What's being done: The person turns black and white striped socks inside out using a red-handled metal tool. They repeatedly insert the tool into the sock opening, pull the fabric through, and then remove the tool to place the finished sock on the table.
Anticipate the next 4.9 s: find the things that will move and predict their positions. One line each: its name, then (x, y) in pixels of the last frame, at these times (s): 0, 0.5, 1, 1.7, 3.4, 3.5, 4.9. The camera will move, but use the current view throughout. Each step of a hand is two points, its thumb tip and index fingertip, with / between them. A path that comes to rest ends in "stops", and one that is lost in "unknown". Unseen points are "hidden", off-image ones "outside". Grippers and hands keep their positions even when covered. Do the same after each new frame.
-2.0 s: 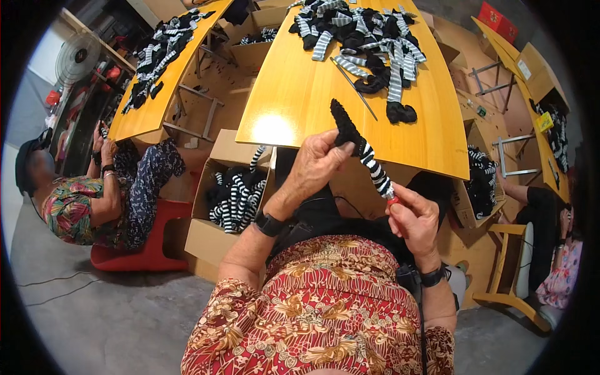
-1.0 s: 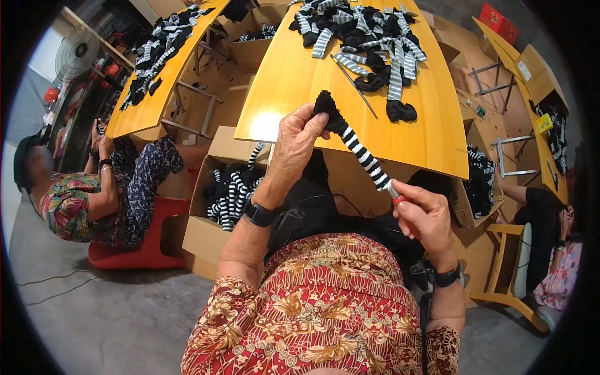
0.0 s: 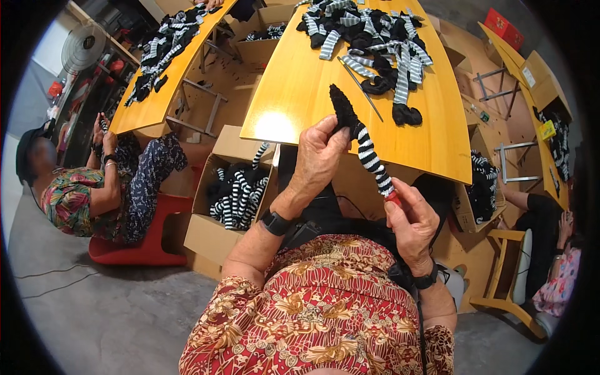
black and white striped sock: (362, 138) (356, 141) (352, 144) (354, 145) (337, 145) stops
red-handled screwdriver: (392, 197) (402, 198) (398, 192) (385, 196) (377, 193) stops
left hand: (350, 129)/(354, 131) (335, 117)/(346, 112) (335, 132)/(344, 122) (348, 139)/(352, 116) (313, 121)/(321, 107) (314, 122)/(323, 109) (304, 103)/(314, 104)
right hand: (391, 205)/(394, 181) (405, 205)/(399, 181) (407, 190)/(393, 175) (386, 203)/(385, 180) (380, 200)/(373, 175) (381, 199)/(373, 175) (382, 203)/(375, 179)

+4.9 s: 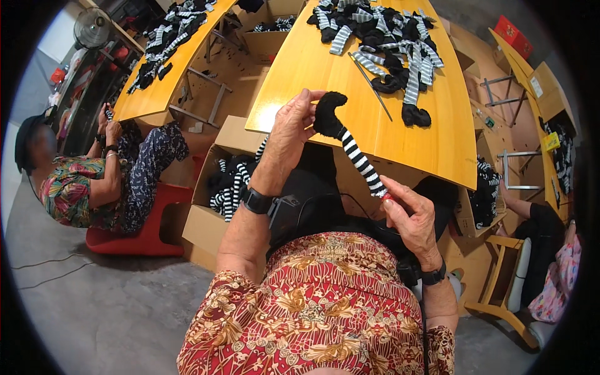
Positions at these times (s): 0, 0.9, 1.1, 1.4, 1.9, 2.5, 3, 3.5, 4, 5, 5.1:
black and white striped sock: (346, 141) (357, 139) (354, 141) (355, 143) (342, 161) (291, 129) (306, 147) (333, 156) (349, 146) hidden hidden
red-handled screwdriver: (386, 197) (394, 193) (393, 195) (392, 198) (397, 191) (401, 184) (378, 109) (377, 102) stops
left hand: (314, 98)/(323, 99) (328, 115)/(331, 112) (328, 115)/(331, 111) (328, 110)/(332, 112) (344, 129)/(345, 131) (275, 100)/(279, 99) (300, 115)/(301, 113) (335, 120)/(337, 112) (346, 158)/(351, 152) (256, 155)/(259, 149) (275, 148)/(279, 143)
right hand: (388, 204)/(383, 179) (394, 201)/(390, 177) (393, 202)/(390, 178) (394, 205)/(391, 179) (394, 213)/(388, 196) (418, 203)/(416, 187) (387, 125)/(386, 115) (353, 127)/(351, 130) (378, 121)/(372, 122) (416, 124)/(414, 118) (420, 122)/(420, 116)

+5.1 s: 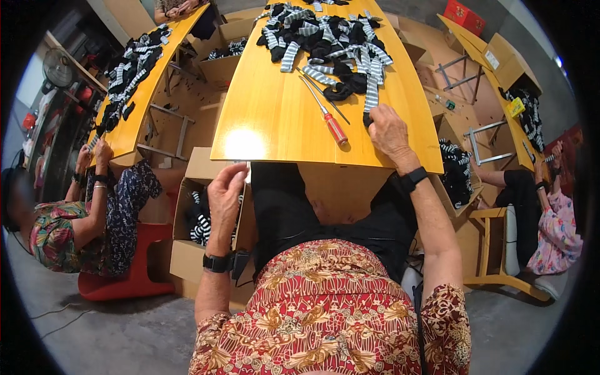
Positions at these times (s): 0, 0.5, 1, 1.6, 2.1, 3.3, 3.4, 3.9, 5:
black and white striped sock: (371, 101) (368, 123) (323, 145) (311, 152) (307, 144) (308, 143) (309, 144) (304, 150) (302, 152)
left hand: (240, 172)/(244, 166) (310, 154)/(313, 151) (329, 128)/(337, 126) (298, 149)/(288, 137) (317, 170)/(313, 163) (320, 170)/(317, 168) (322, 173)/(319, 169) (322, 172)/(322, 173) (310, 175)/(312, 167)
right hand: (376, 120)/(375, 115) (375, 129)/(373, 123) (365, 129)/(354, 123) (329, 169)/(329, 170) (327, 161)/(324, 162) (329, 171)/(330, 166) (330, 173)/(331, 168) (332, 167)/(331, 167) (321, 175)/(323, 172)

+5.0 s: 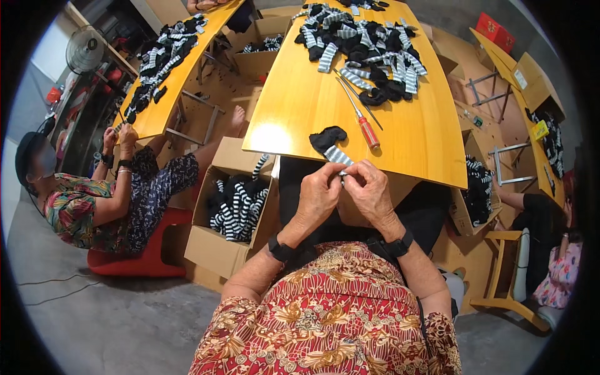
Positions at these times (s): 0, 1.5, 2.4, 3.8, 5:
black and white striped sock: (334, 153) (363, 162) (363, 159) (364, 199) (372, 186)
left hand: (338, 176)/(341, 169) (367, 181)/(368, 182) (371, 185)/(367, 176) (361, 190)/(363, 196) (370, 183)/(370, 181)
right hand: (349, 178)/(351, 175) (377, 189)/(382, 189) (379, 186)/(379, 185) (371, 189)/(372, 195) (380, 185)/(380, 190)

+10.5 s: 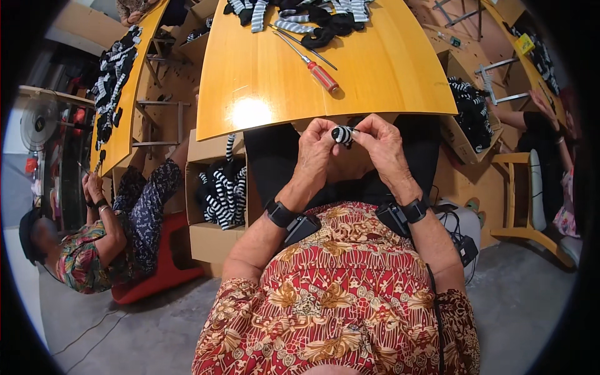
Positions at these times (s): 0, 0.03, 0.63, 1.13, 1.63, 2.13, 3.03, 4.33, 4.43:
black and white striped sock: (343, 135) (343, 136) (352, 142) (351, 134) (342, 149) (336, 138) (344, 150) (351, 142) (351, 142)
left hand: (340, 129)/(337, 127) (340, 129)/(337, 127) (346, 140)/(347, 128) (349, 138)/(351, 132) (335, 147)/(340, 146) (332, 135)/(330, 134) (339, 138)/(340, 141) stops
right hand: (354, 132)/(358, 135) (354, 133)/(358, 135) (359, 133)/(355, 131) (358, 131)/(359, 131) (352, 143)/(351, 142) (350, 143)/(351, 141) (353, 148)/(353, 141) (356, 137)/(353, 139) (356, 136)/(356, 137)

